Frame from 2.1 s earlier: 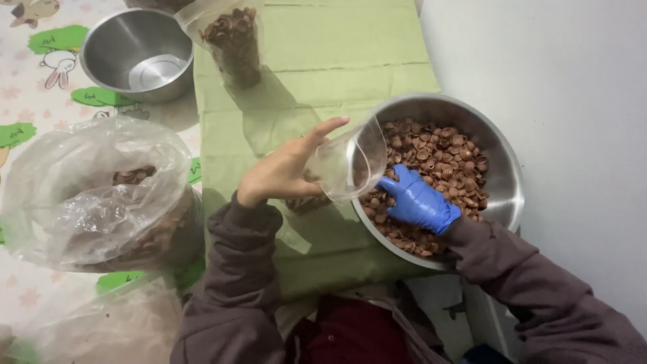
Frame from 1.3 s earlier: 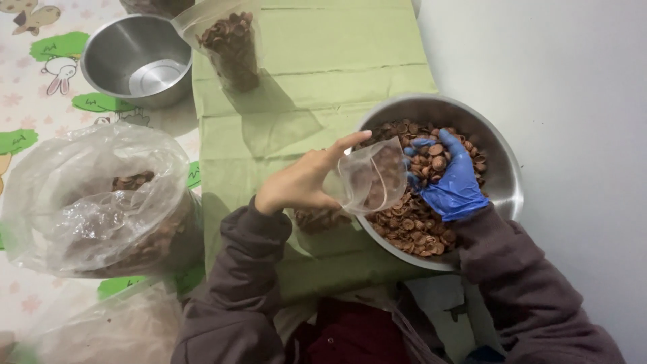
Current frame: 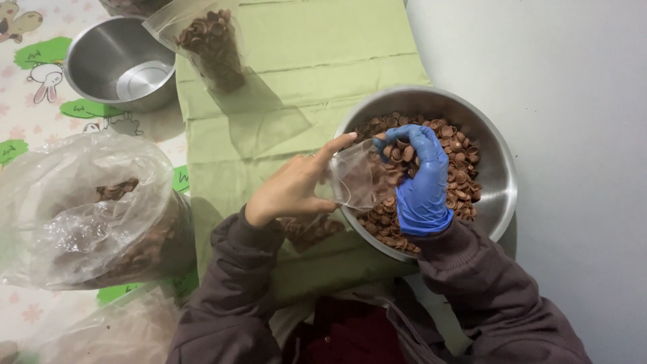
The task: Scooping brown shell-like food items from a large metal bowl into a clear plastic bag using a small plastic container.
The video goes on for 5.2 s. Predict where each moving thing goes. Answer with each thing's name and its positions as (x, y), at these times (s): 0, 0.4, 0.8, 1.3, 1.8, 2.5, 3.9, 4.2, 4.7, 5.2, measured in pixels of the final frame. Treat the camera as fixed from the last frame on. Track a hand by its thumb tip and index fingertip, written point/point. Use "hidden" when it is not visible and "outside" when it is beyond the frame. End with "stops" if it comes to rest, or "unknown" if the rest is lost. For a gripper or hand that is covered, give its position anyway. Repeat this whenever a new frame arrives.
clear plastic zip pouch: (346, 184) (345, 182) (348, 182) (282, 184) (273, 169) (300, 174) (300, 199) (294, 194) (299, 187) (317, 182)
left hand: (335, 205)/(354, 137) (334, 204)/(352, 136) (334, 205)/(354, 133) (300, 205)/(246, 144) (303, 219)/(265, 168) (294, 197)/(222, 152) (234, 188)/(267, 175) (231, 187)/(259, 175) (234, 182)/(268, 176) (287, 196)/(235, 149)
right hand: (408, 129)/(394, 133) (421, 129)/(401, 131) (431, 135)/(417, 103) (440, 132)/(422, 127) (420, 151)/(409, 153) (330, 224)/(322, 223) (383, 192)/(377, 160) (382, 222)/(367, 192) (355, 265)/(358, 186) (337, 229)/(333, 218)

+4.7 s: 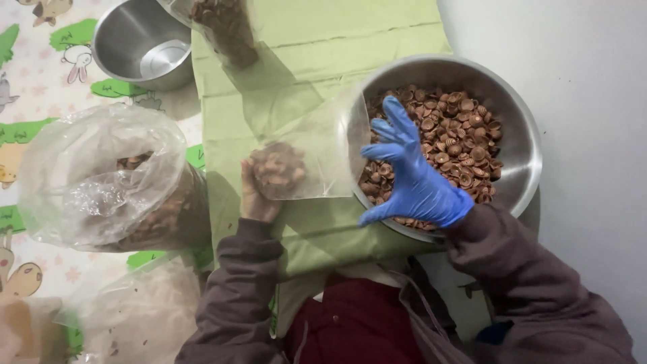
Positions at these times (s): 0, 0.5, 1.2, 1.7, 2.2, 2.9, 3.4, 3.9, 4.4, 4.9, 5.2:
clear plastic zip pouch: (307, 157) (322, 148) (330, 160) (325, 171) (328, 172) (322, 180) (327, 163) (331, 163) (332, 161) (337, 160) (313, 161)
handful of brown shell snacks: hidden hidden hidden hidden hidden hidden hidden (423, 134) (371, 140) hidden hidden
left hand: (243, 149)/(277, 145) (296, 166)/(245, 118) (338, 209)/(323, 122) (333, 197)/(313, 130) (319, 197)/(315, 134) (308, 201)/(311, 142) (325, 193)/(318, 121) (328, 199)/(320, 123) (325, 196)/(326, 118) (337, 206)/(329, 119) (321, 194)/(311, 126)
right hand: (358, 233)/(364, 151) (341, 196)/(337, 185) (344, 199)/(337, 187) (320, 190)/(311, 173) (337, 223)/(339, 207) (377, 200)/(357, 165) (401, 188)/(392, 159) (424, 131)/(426, 117) (385, 107)/(377, 111) (420, 108)/(391, 117) (422, 168)/(444, 130)

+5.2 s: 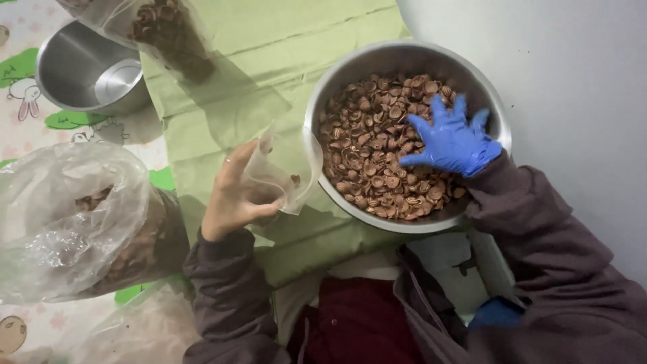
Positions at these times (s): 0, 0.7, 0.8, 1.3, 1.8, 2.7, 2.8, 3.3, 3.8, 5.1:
clear plastic zip pouch: (280, 174) (299, 173) (296, 172) (255, 170) (306, 175) (308, 174) (308, 174) (310, 175) (311, 173) (290, 173)
handful of brown shell snacks: hidden hidden hidden (386, 145) (397, 132) (353, 134) (354, 137) hidden hidden hidden
left hand: (294, 206)/(272, 138) (308, 213)/(288, 137) (306, 210)/(285, 139) (273, 194)/(235, 141) (307, 208)/(298, 141) (308, 206)/(304, 141) (310, 208)/(304, 140) (310, 209)/(305, 141) (312, 207)/(304, 135) (300, 206)/(281, 140)
right hand: (395, 162)/(412, 120) (375, 183)/(367, 148) (376, 181)/(365, 148) (372, 154)/(366, 133) (403, 92)/(382, 112) (364, 108)/(353, 111) (362, 106)/(350, 106) (352, 133)/(349, 115) (369, 140)/(351, 109) (348, 192)/(346, 160)

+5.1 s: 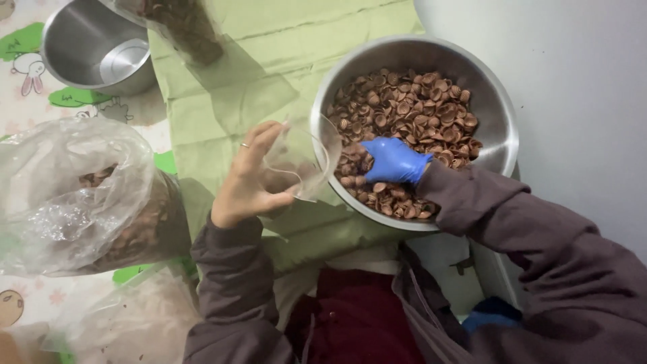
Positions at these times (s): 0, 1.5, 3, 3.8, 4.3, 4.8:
clear plastic zip pouch: (296, 162) (312, 163) (310, 163) (305, 159) (297, 160) (297, 157)
handful of brown shell snacks: (356, 160) (360, 129) (328, 155) hidden hidden hidden
left hand: (304, 195)/(288, 127) (307, 201)/(313, 137) (308, 198)/(310, 131) (304, 195)/(300, 126) (303, 200)/(292, 127) (293, 183)/(287, 126)
right hand: (351, 185)/(350, 153) (376, 85)/(364, 94) (356, 124)/(334, 103) (368, 115)/(355, 105) (354, 277)/(345, 263) (379, 257)/(352, 255)

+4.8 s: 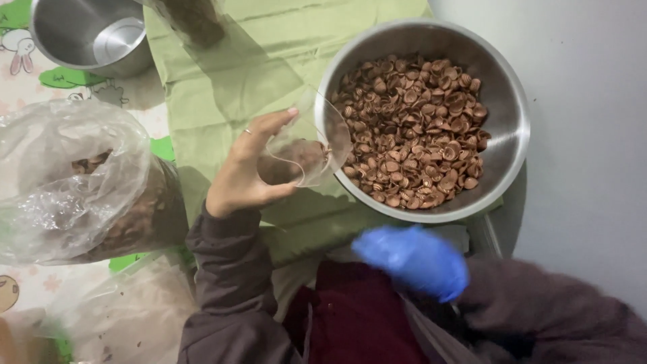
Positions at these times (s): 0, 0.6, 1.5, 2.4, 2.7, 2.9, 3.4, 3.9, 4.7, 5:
clear plastic zip pouch: (303, 147) (309, 144) (311, 145) (312, 146) (313, 145) (314, 144) (313, 145) (313, 146) (231, 158) (246, 159)
handful of brown shell snacks: hidden hidden hidden (401, 117) (407, 97) (390, 92) (360, 104) hidden hidden hidden
left hand: (299, 174)/(294, 113) (309, 185)/(303, 111) (312, 188)/(297, 105) (312, 187)/(300, 105) (313, 186)/(301, 103) (310, 179)/(299, 108) (317, 183)/(302, 101) (318, 184)/(303, 101) (255, 186)/(174, 119) (281, 197)/(203, 112)
right hand: (383, 251)/(356, 248) (433, 187)/(422, 144) (385, 153)/(378, 126) (420, 59)/(384, 100) (421, 69)/(398, 74) (406, 51)/(387, 64) (359, 70)/(342, 79) (346, 78)/(338, 75) (370, 79)/(358, 84) (357, 176)/(348, 111)

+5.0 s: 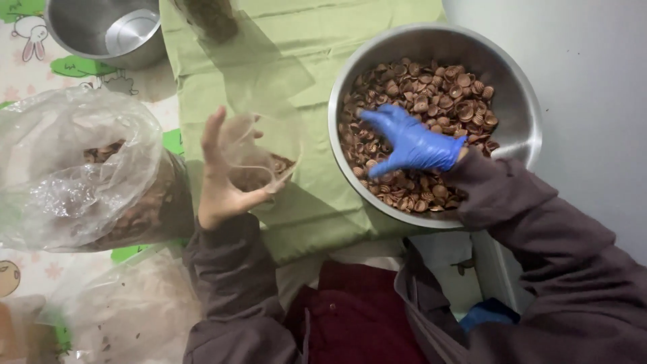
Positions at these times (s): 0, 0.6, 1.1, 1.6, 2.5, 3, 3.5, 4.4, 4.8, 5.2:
clear plastic zip pouch: (258, 157) (323, 149) stops
handful of brown shell snacks: hidden (377, 141) (413, 115) (401, 106) (369, 125) (363, 128) hidden hidden hidden hidden
left hand: (290, 196)/(218, 108) (326, 188)/(300, 107) (329, 190)/(307, 109) (326, 182)/(306, 112) (329, 189)/(309, 110) (330, 188)/(311, 107) (330, 191)/(310, 111) (327, 190)/(304, 112) stops
right hand: (364, 179)/(359, 114) (369, 162)/(358, 126) (422, 90)/(399, 74) (432, 62)/(400, 75) (386, 81)/(375, 101) (394, 82)/(374, 75) (403, 87)/(393, 73) (385, 149)/(402, 95) (385, 145)/(397, 105) (389, 131)/(396, 107)

